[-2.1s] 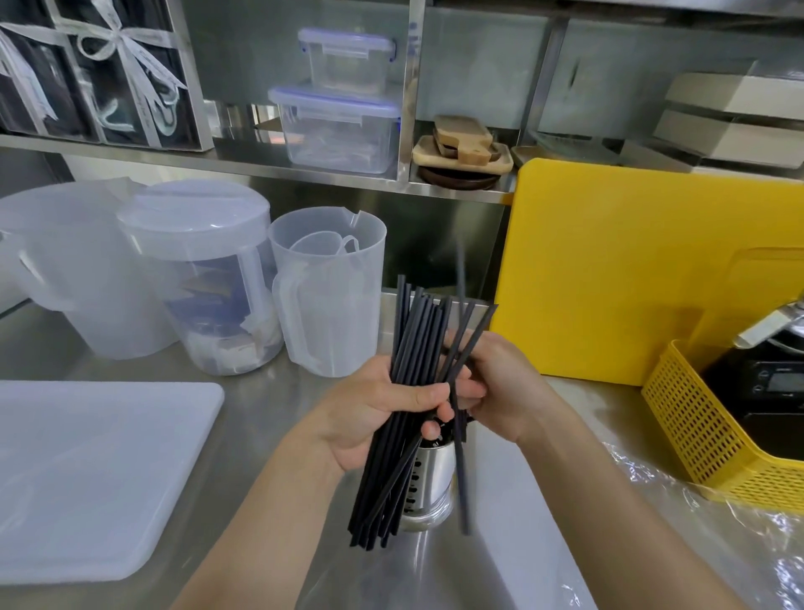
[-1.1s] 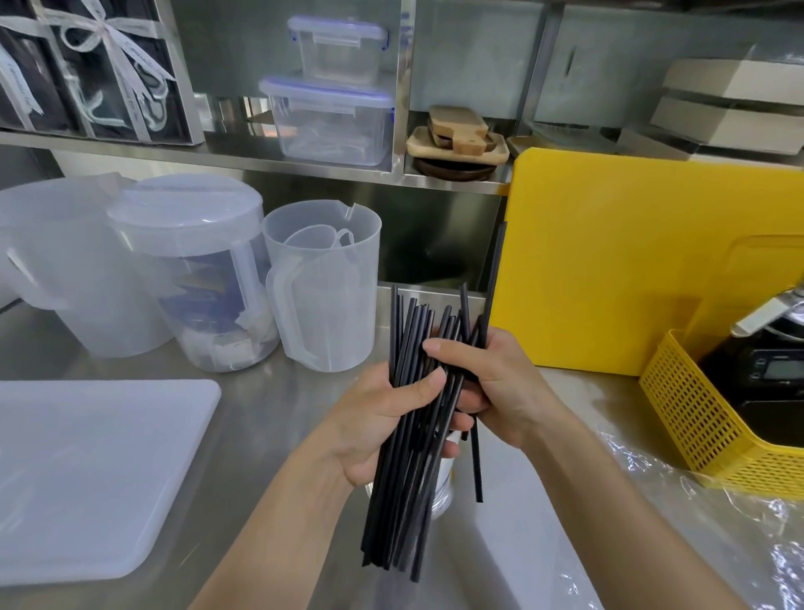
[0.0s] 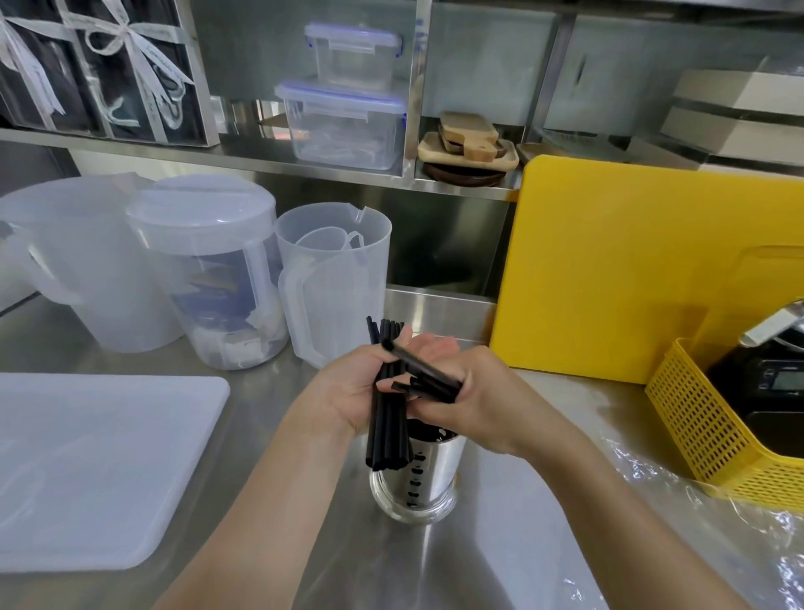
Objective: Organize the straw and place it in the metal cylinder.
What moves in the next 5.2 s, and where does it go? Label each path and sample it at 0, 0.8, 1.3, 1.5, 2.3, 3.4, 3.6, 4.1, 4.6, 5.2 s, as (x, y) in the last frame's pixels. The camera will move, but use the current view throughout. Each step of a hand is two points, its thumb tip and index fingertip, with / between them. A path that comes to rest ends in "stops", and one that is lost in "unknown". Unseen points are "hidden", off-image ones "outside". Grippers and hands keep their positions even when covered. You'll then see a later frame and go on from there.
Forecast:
bundle of black straws: (396, 396) (385, 402) (424, 407) (437, 402) (447, 405) (426, 402) (443, 408) (446, 415) (442, 417) (385, 404)
left hand: (423, 333)/(446, 344) (405, 331)/(410, 352) (431, 343)/(445, 346) (446, 342)/(467, 344) (468, 355)/(483, 346) (466, 391)/(479, 391) (487, 412)/(507, 385) (489, 428)/(518, 401) (480, 418)/(503, 401) (425, 345)/(408, 361)
right hand: (399, 404)/(401, 403) (495, 305)/(503, 330) (458, 324)/(460, 344) (452, 320)/(457, 350) (449, 322)/(440, 336) (571, 221)/(566, 211) (504, 283)/(487, 291) (481, 317)/(486, 320) (450, 337)/(468, 354) (580, 251)/(586, 253)

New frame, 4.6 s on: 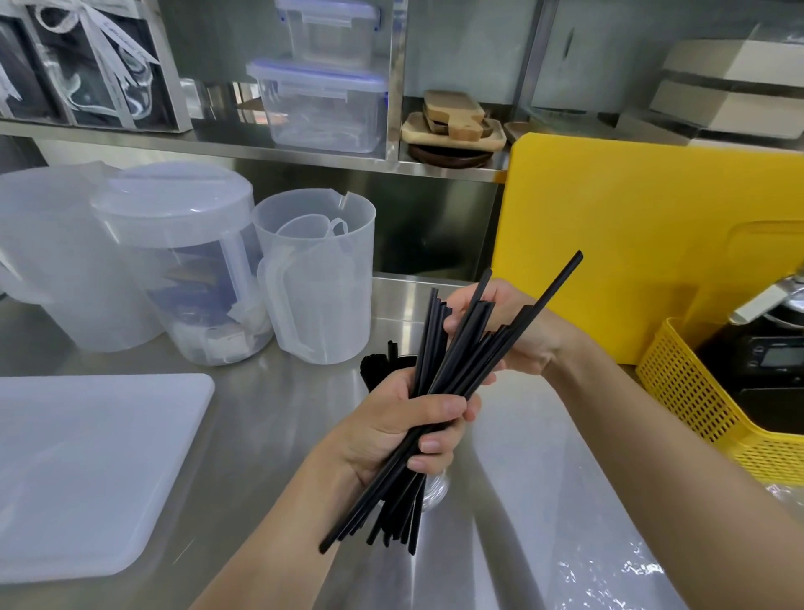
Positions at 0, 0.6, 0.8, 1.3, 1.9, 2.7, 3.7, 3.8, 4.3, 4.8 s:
bundle of black straws: (430, 409) (371, 397) (375, 350) (374, 357) (454, 415) (441, 420) (435, 439) (435, 445) (426, 451) (419, 449)
left hand: (469, 410)/(493, 390) (411, 335)/(394, 352) (388, 290)/(390, 299) (385, 280)/(405, 294) (490, 356)/(496, 366) (473, 372)/(484, 381) (474, 421)/(504, 405) (476, 427)/(509, 412) (467, 430)/(502, 418) (457, 444)/(488, 429)
right hand: (438, 326)/(456, 343) (570, 231)/(576, 233) (476, 293)/(492, 305) (468, 289)/(471, 312) (434, 312)/(423, 320) (430, 329)/(421, 328) (485, 275)/(474, 273) (477, 309)/(461, 305) (462, 345)/(463, 351) (484, 318)/(480, 326)

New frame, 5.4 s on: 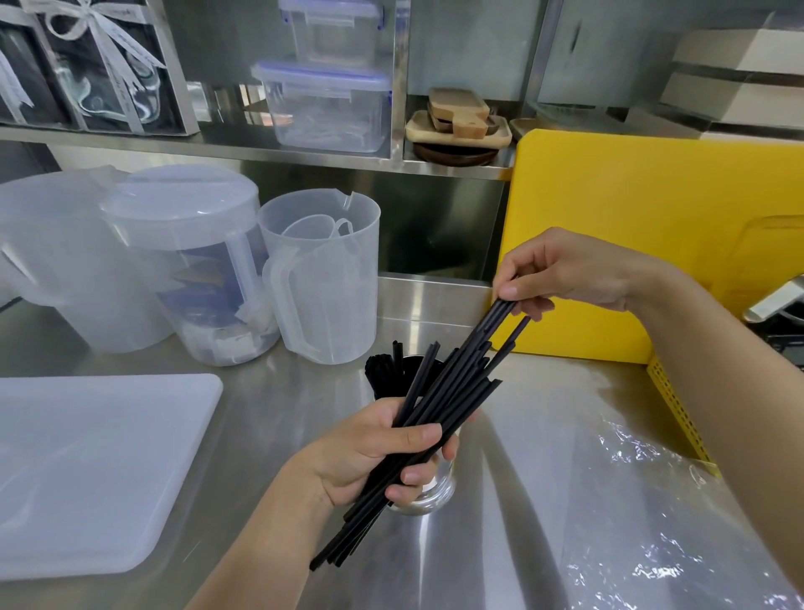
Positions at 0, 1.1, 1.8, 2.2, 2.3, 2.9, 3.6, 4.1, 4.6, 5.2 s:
bundle of black straws: (412, 447) (374, 321) (457, 403) (452, 405) (449, 406) (439, 389) (436, 399) (434, 398) (384, 394) (363, 301)
left hand: (450, 439)/(472, 425) (390, 252)/(387, 268) (487, 359)/(501, 353) (488, 358)/(488, 360) (486, 342)/(484, 361) (487, 368)/(480, 366) (480, 372)/(466, 368) (479, 373)/(461, 371) (421, 346)/(408, 349) (355, 244)/(356, 256)
right hand: (497, 295)/(498, 306) (438, 320)/(441, 330) (443, 296)/(428, 287) (441, 303)/(433, 296) (439, 305)/(432, 299) (428, 302)/(448, 256) (434, 312)/(455, 297) (427, 312)/(446, 303) (559, 203)/(567, 207) (441, 308)/(445, 285)

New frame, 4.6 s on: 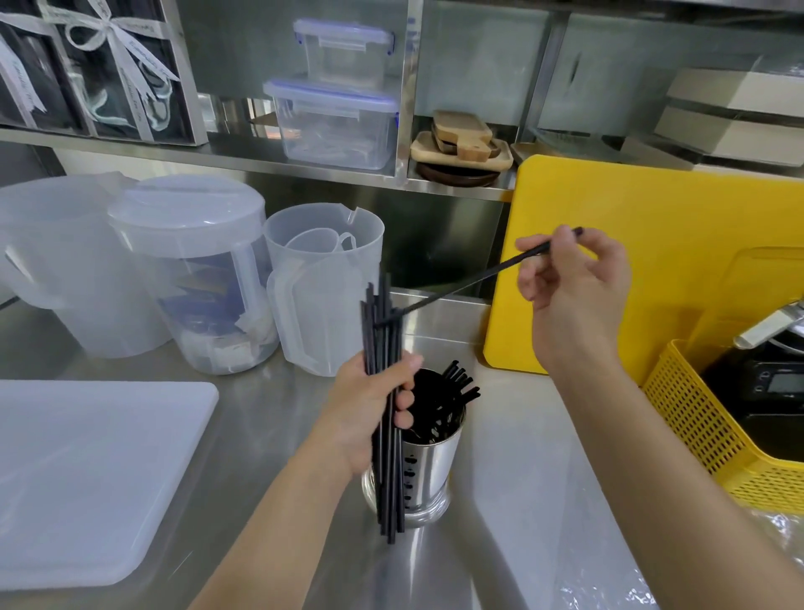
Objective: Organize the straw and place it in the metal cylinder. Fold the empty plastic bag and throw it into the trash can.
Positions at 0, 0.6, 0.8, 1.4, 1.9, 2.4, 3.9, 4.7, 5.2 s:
bundle of black straws: (386, 409) (368, 316) (367, 299) (429, 278) (465, 333) (451, 367) (426, 393) stops
clear plastic bag: (628, 560) (628, 560) (628, 560) (628, 560) (628, 560) (628, 560) (628, 560) outside outside
left hand: (423, 362)/(410, 364) (362, 260)/(363, 271) (363, 246)/(366, 253) (474, 280)/(466, 287) (481, 363)/(487, 356) (356, 302)/(355, 303) (422, 349)/(396, 308) (620, 571)/(560, 531) (563, 573)/(597, 580)
right hand: (560, 229)/(568, 233) (445, 326)/(449, 304) (461, 323)/(432, 325) (431, 337)/(414, 323) (428, 286)/(451, 272) (424, 339)/(434, 339) (527, 324)/(517, 325) outside outside

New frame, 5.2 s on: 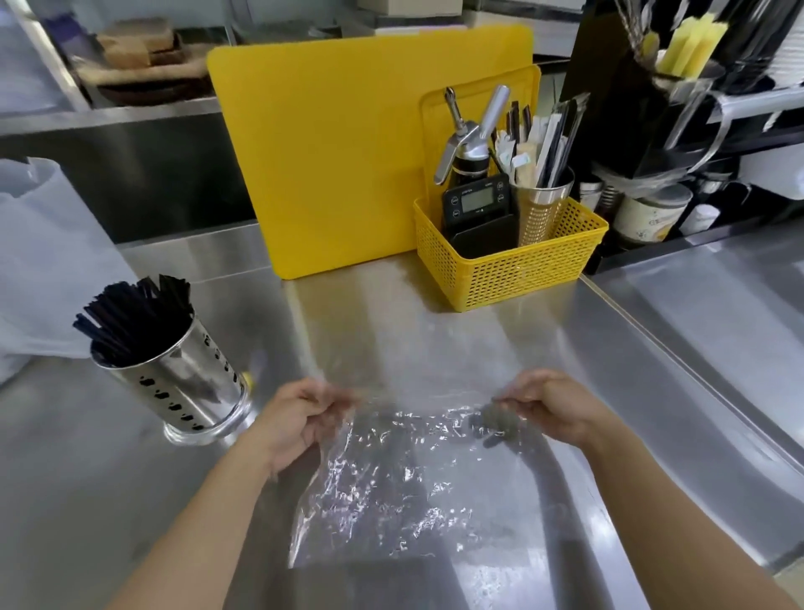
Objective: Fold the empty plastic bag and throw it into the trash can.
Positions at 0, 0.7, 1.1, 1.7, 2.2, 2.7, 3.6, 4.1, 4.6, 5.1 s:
clear plastic bag: (415, 478) (372, 494) (334, 420) (290, 455) (228, 554) (275, 472) (627, 575) outside outside (681, 598)
left hand: (334, 408)/(348, 398) (322, 394)/(320, 341) (244, 364)/(301, 387) (295, 415)/(279, 413) (220, 469)/(233, 497) (191, 469)/(237, 404) (548, 532)/(556, 536) outside outside outside/(648, 609)
right hand: (510, 401)/(507, 398) (415, 434)/(416, 423) (391, 386)/(395, 376) (391, 430)/(374, 402) (389, 448)/(357, 441) (345, 442)/(360, 439) (619, 529)/(633, 531) outside outside outside/(688, 599)

